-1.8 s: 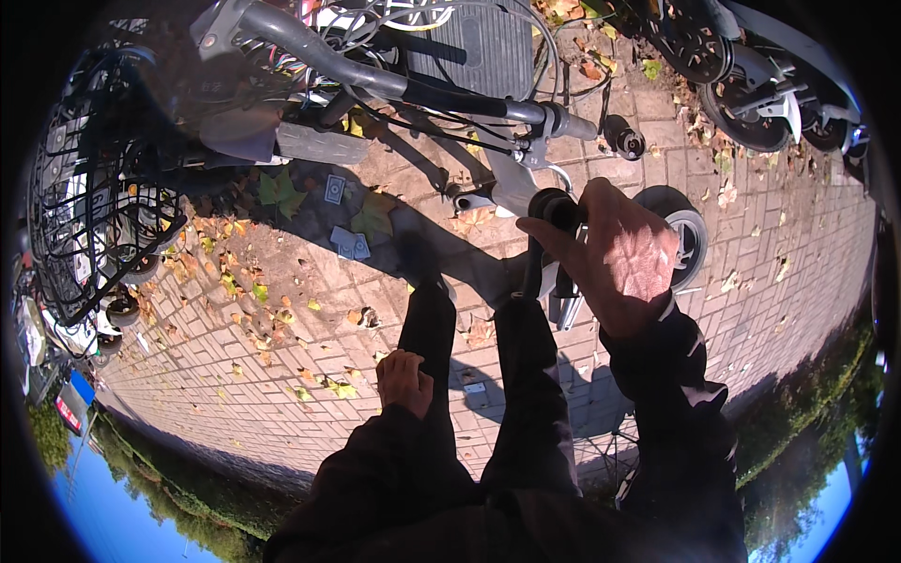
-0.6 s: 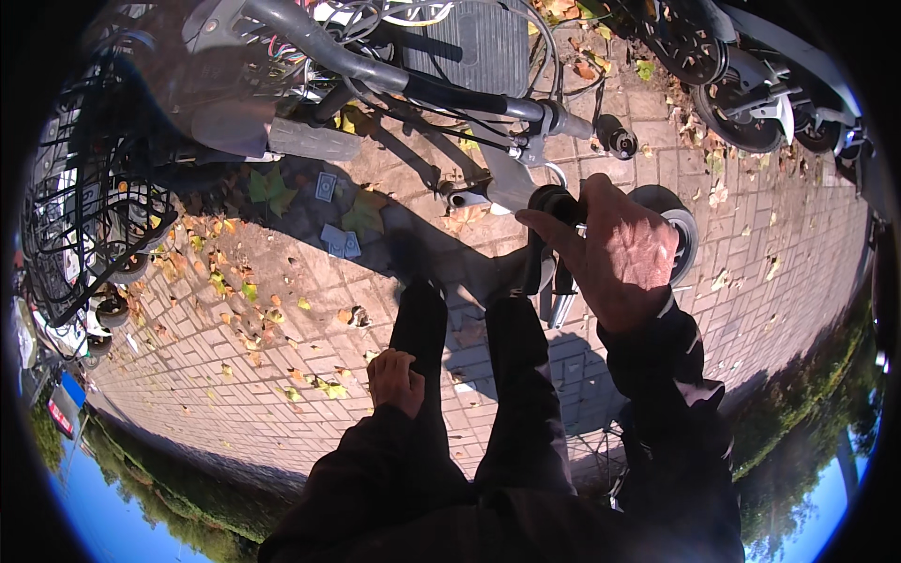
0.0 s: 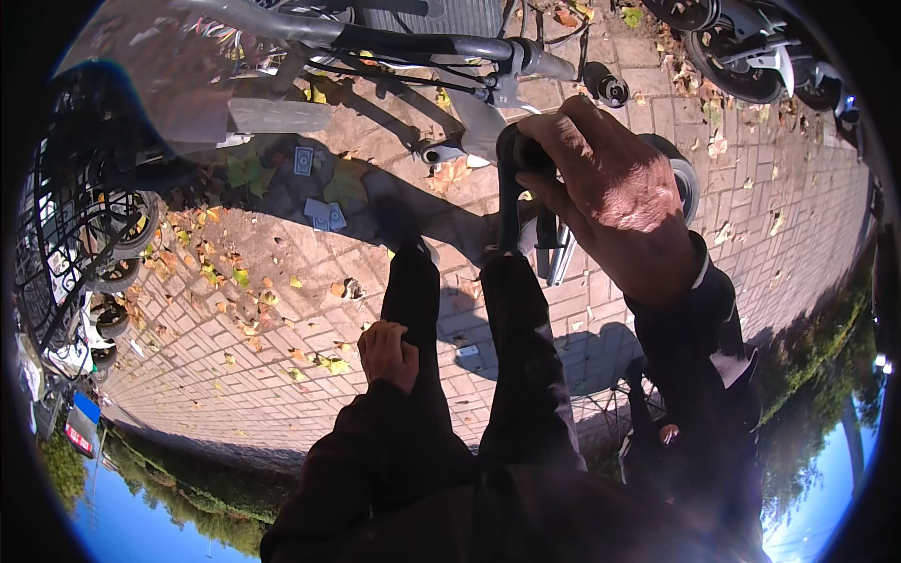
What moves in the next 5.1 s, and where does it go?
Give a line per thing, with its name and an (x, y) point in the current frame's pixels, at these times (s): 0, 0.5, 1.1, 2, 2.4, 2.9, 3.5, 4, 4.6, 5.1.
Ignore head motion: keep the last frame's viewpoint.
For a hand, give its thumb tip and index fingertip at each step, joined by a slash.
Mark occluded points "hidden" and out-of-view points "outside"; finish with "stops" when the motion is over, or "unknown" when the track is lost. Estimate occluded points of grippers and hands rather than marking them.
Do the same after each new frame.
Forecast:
short rusty metal tube with slanted end: hidden hidden hidden hidden (586, 159) (516, 164) (558, 219) (617, 366) (657, 453) (604, 554)
left hand: (403, 344)/(403, 330) (405, 345)/(405, 329) (531, 249)/(484, 141) (536, 238)/(475, 142) (513, 187)/(488, 116) (492, 180)/(457, 101) (469, 148)/(427, 99) (579, 361)/(583, 330) (621, 438)/(629, 399) (478, 532)/(504, 475)
right hand: (515, 180)/(538, 126) (526, 181)/(561, 138) (519, 178)/(562, 128) (522, 183)/(540, 126) (597, 152)/(607, 152) (515, 184)/(519, 168) (541, 230)/(532, 235) (594, 366)/(568, 339) (613, 343)/(585, 355) (615, 481)/(586, 463)

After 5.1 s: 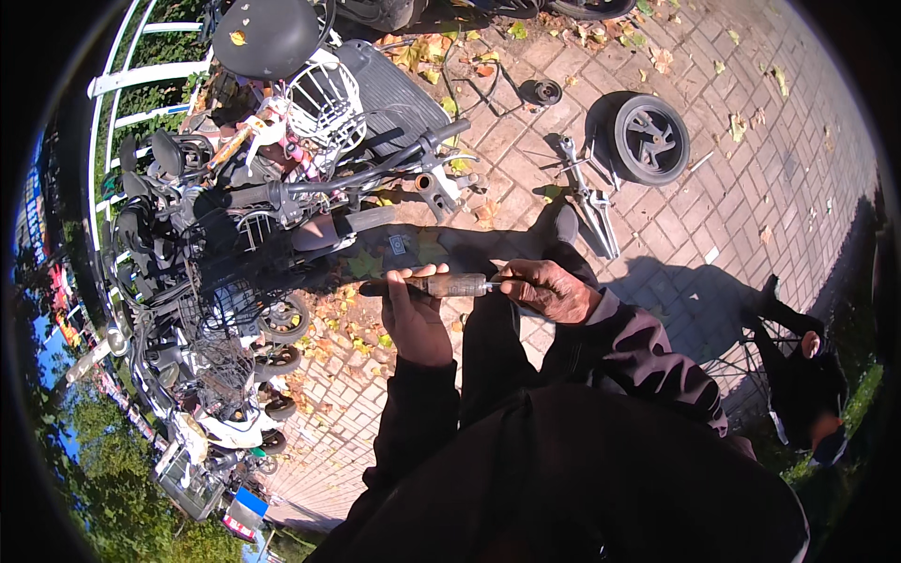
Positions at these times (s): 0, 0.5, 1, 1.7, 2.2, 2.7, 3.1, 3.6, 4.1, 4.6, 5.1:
short rusty metal tube with slanted end: (434, 286) (394, 311) (384, 313) (384, 307) (379, 327) (464, 417) (444, 402) (393, 332) (414, 309) (435, 301) (439, 307)
left hand: (386, 277)/(407, 271) (331, 278)/(363, 283) (321, 261)/(353, 265) (312, 260)/(348, 259) (348, 292)/(377, 284) (528, 365)/(499, 360) (512, 359)/(492, 348) (370, 308)/(397, 307) (385, 269)/(406, 278) (412, 263)/(430, 273) (430, 271)/(437, 278)
right hand: (503, 291)/(498, 294) (448, 327)/(458, 325) (443, 335)/(453, 345) (436, 323)/(450, 319) (489, 277)/(483, 291) (505, 328)/(474, 310) (511, 275)/(456, 313) (512, 260)/(463, 302) (467, 318)/(447, 296) (460, 317)/(453, 303) (451, 319)/(460, 303)

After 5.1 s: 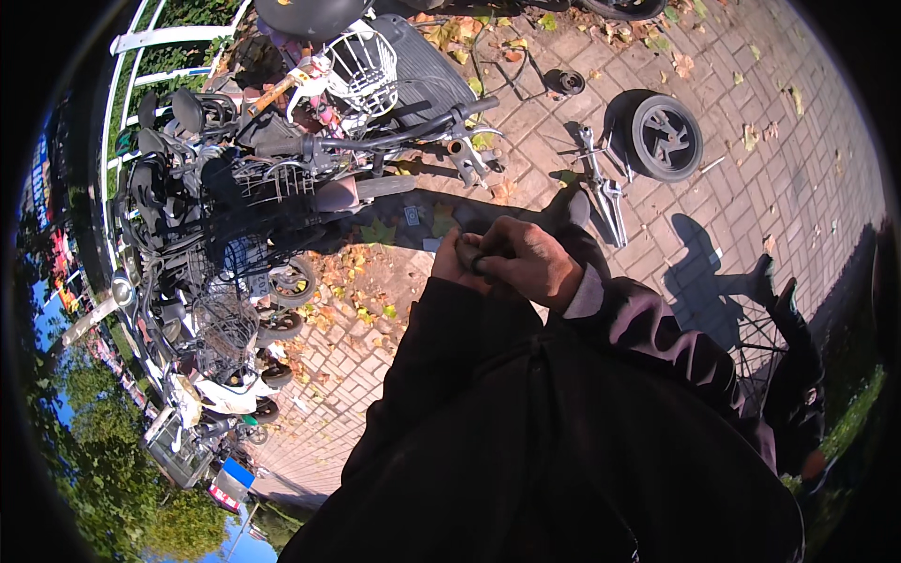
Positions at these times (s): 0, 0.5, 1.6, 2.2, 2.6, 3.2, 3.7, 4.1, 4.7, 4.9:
short rusty metal tube with slanted end: (472, 253) (457, 245) (443, 244) (448, 241) (468, 228) (469, 218) (481, 229) (506, 226) (457, 137) (453, 139)
left hand: (455, 230)/(462, 236) (455, 215)/(469, 225) (423, 210)/(430, 225) (428, 201)/(434, 219) (412, 199)/(444, 203) (436, 222)/(462, 195) (455, 233)/(473, 212) (491, 235)/(498, 221) (430, 192)/(435, 182) (440, 189)/(444, 179)
right hand: (481, 266)/(488, 255) (472, 248)/(469, 236) (490, 272)/(496, 264) (493, 264)/(496, 254) (516, 244)/(512, 231) (553, 229)/(533, 226) (557, 229)/(532, 227) (554, 209)/(542, 200) (465, 145)/(460, 125) (463, 149)/(459, 131)

